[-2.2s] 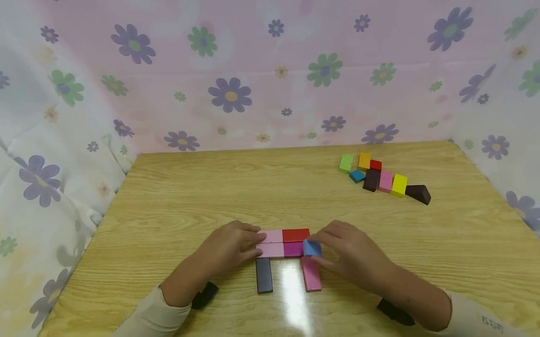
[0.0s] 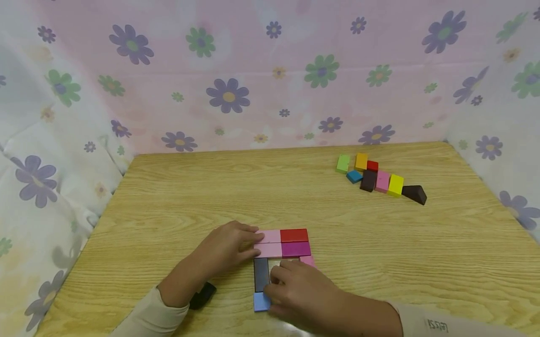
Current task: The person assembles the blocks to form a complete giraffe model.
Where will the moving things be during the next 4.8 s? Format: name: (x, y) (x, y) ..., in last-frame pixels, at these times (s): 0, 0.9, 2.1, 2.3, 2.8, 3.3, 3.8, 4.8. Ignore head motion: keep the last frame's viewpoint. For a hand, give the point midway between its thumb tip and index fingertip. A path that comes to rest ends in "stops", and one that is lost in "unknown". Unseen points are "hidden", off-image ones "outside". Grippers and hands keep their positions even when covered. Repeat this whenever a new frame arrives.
teal square block: (354, 176) (354, 176) (352, 178) (349, 176) (333, 220) (316, 286) (313, 304) (311, 301)
right hand: (274, 300) (356, 186) (355, 179) (353, 178) (334, 223) (320, 290) (317, 310) (317, 307)

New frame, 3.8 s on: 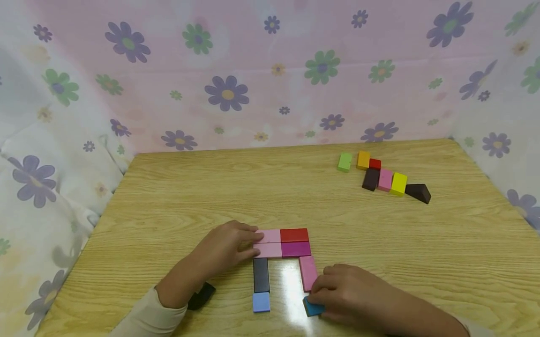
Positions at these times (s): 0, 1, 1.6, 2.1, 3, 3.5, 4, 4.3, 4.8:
dark brown rectangular block: (370, 180) (370, 180) (370, 180) (370, 181) (357, 190) (329, 209) (319, 224) (317, 230) (318, 230)
right hand: (317, 311) (317, 309) (348, 221) (374, 184) (363, 194) (337, 215) (326, 231) (324, 235) (322, 236)

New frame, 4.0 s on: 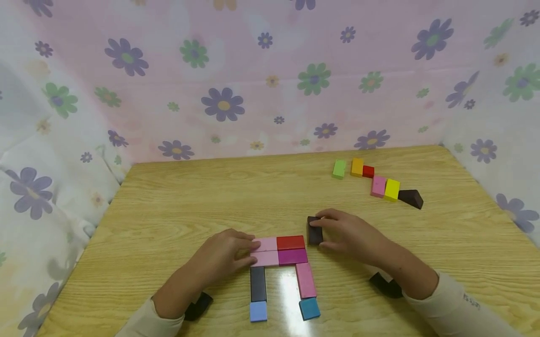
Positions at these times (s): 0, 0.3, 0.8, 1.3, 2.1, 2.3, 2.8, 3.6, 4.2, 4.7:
pink rectangular block: (378, 186) (378, 186) (378, 186) (378, 186) (378, 186) (378, 187) (378, 188) (367, 194) (335, 206) (318, 210)
right hand: (321, 237) (320, 242) (318, 243) (318, 244) (349, 207) (363, 196) (378, 190) (367, 196) (339, 209) (321, 214)

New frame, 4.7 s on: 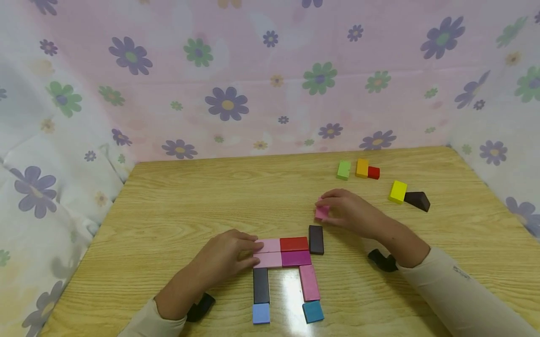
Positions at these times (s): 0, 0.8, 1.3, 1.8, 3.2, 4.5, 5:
lime green block: (343, 169) (343, 169) (343, 169) (343, 169) (342, 172) (318, 192) (317, 193)
right hand: (326, 216) (321, 219) (323, 217) (332, 198) (346, 173) (322, 194) (322, 195)

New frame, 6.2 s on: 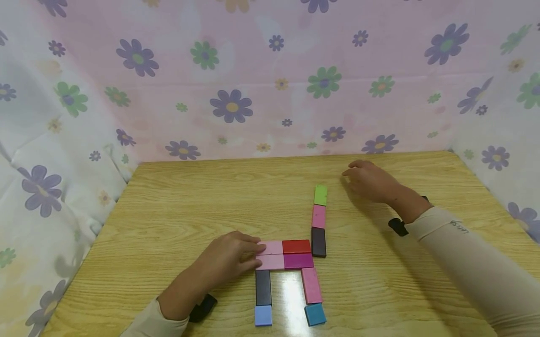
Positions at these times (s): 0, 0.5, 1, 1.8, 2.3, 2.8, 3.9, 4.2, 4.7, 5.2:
orange block: (364, 171) (364, 172) (364, 173) (356, 174) (336, 176) (325, 178) stops
right hand: (352, 181) (364, 177) (367, 175) (358, 176) (339, 178) (330, 179) (349, 171) (367, 174) (376, 177) (378, 176)

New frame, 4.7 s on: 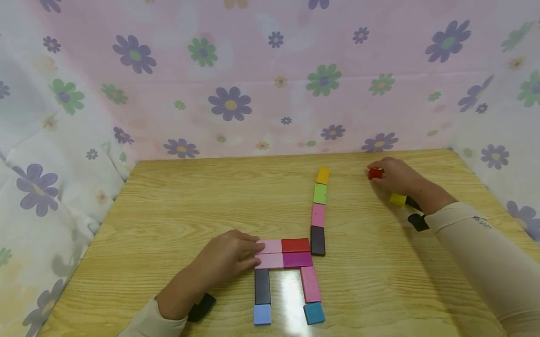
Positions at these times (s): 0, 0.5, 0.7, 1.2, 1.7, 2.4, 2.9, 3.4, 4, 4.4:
small red square block: (375, 173) (375, 173) (372, 172) (349, 166) (334, 160) (329, 161) stops
right hand: (376, 175) (377, 174) (374, 174) (353, 167) (337, 162) (333, 163) (332, 164) (331, 164) (357, 159) (391, 173)

